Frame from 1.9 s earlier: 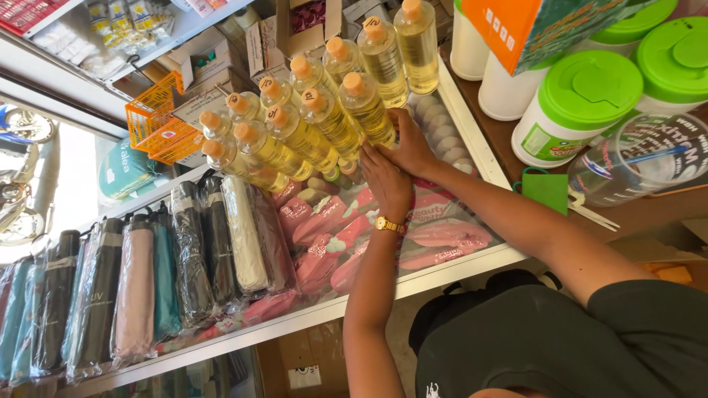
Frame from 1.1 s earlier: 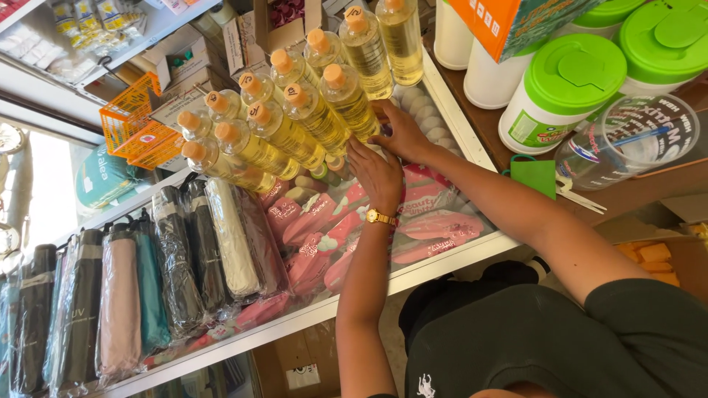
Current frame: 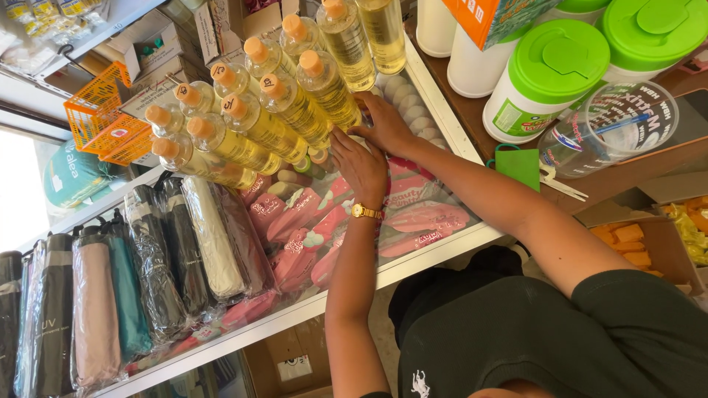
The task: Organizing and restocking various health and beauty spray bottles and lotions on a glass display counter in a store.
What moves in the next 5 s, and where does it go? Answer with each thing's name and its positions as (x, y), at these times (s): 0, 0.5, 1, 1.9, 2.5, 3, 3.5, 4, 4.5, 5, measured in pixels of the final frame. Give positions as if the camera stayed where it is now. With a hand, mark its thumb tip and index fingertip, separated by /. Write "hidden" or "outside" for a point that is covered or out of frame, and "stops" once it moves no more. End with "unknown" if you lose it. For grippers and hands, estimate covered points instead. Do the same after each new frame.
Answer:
left hand: (367, 140)/(332, 125) (368, 144)/(346, 129) (367, 138)/(352, 133) outside outside outside outside outside outside outside
right hand: (349, 132)/(353, 94) (353, 132)/(357, 90) (373, 143)/(356, 95) outside outside outside outside outside outside outside

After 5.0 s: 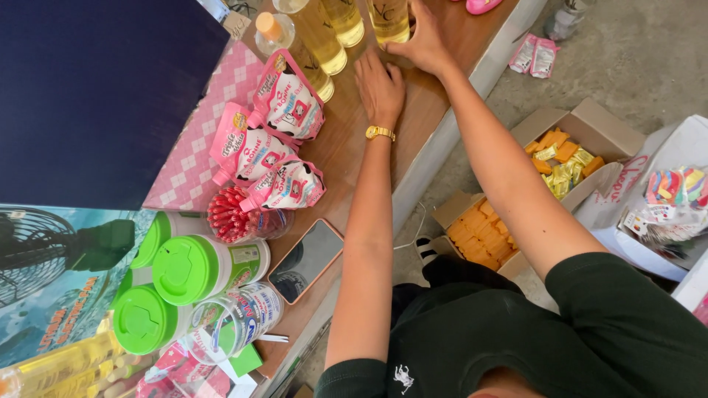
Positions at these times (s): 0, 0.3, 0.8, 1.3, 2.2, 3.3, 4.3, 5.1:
yellow spray bottle with peach cap: (388, 19) (392, 32) (396, 51) (399, 72) (398, 123) (409, 204) (171, 325) (165, 303)
left hand: (391, 65)/(374, 46) (401, 69)/(368, 36) (406, 82)/(379, 57) (406, 107)/(384, 84) (415, 162)/(387, 133) (420, 234)/(379, 200) (186, 327)/(155, 328) (180, 324)/(155, 323)
right hand: (382, 43)/(394, 2) (388, 57)/(394, 12) (394, 77)/(399, 36) (395, 107)/(404, 71) (393, 168)/(417, 126) (397, 236)/(396, 198) (150, 347)/(171, 317) (156, 319)/(161, 288)

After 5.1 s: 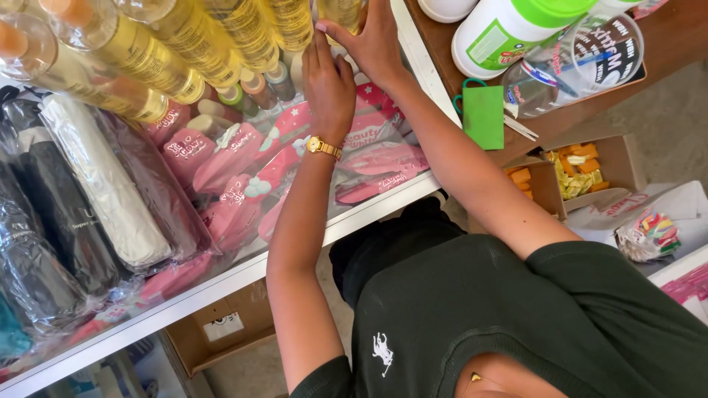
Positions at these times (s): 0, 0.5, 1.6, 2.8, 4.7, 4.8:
left hand: (340, 55)/(317, 25) (335, 57)/(315, 20) (345, 48)/(324, 10) (365, 63)/(370, 33) outside outside
right hand: (322, 23)/outside (326, 24)/(351, 8) (338, 15)/(342, 25) (365, 38)/(371, 43) outside outside

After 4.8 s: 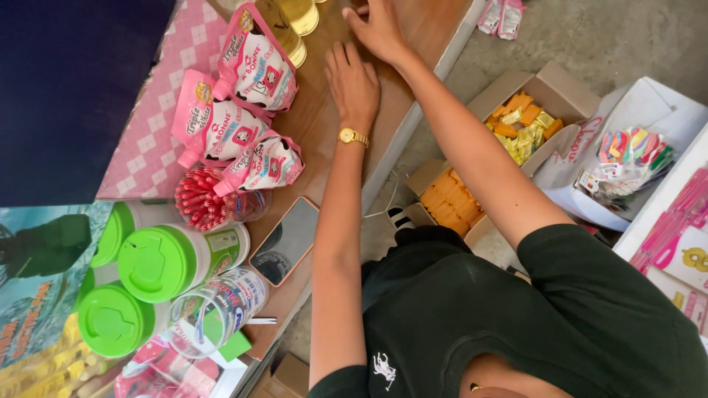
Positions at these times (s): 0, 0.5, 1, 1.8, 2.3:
yellow spray bottle with peach cap: hidden hidden hidden (266, 381) outside
smartphone in an orange case: (285, 241) (285, 241) (285, 241) (282, 240) (332, 202)
left hand: (364, 63)/(352, 45) (367, 27)/(336, 3) (381, 34)/(365, 24) (294, 348)/(264, 355) outside
right hand: (345, 12)/outside (333, 5)/(331, 8) unknown

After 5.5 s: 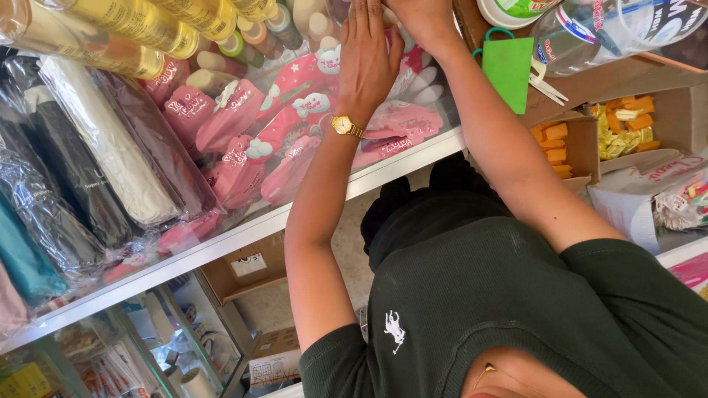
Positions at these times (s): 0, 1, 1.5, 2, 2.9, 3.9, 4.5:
left hand: (395, 27)/outside (398, 34)/outside (398, 31)/outside (397, 30)/outside (394, 33)/outside (402, 30)/outside (420, 21)/outside

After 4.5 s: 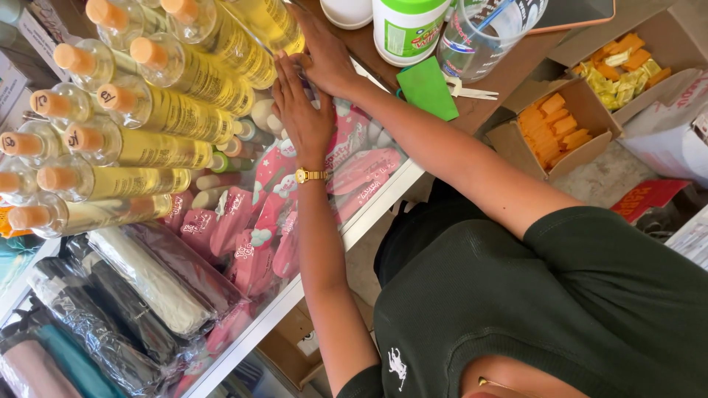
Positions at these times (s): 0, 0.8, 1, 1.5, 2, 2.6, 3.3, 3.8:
yellow spray bottle with peach cap: (265, 21) (277, 46) (276, 47) (279, 48) (281, 41) (280, 5) stops
left hand: (323, 85)/(282, 54) (319, 89)/(283, 56) (317, 87)/(283, 56) (315, 84)/(283, 54) (319, 87)/(287, 54) (314, 110)/(299, 84) (651, 43)/(653, 13) outside
right hand: (292, 59)/(291, 1) (290, 53)/(298, 43) (287, 54)/(297, 45) (286, 53)/(306, 54) (291, 54)/(301, 35) (314, 123)/(306, 104) (689, 10)/(652, 15) outside

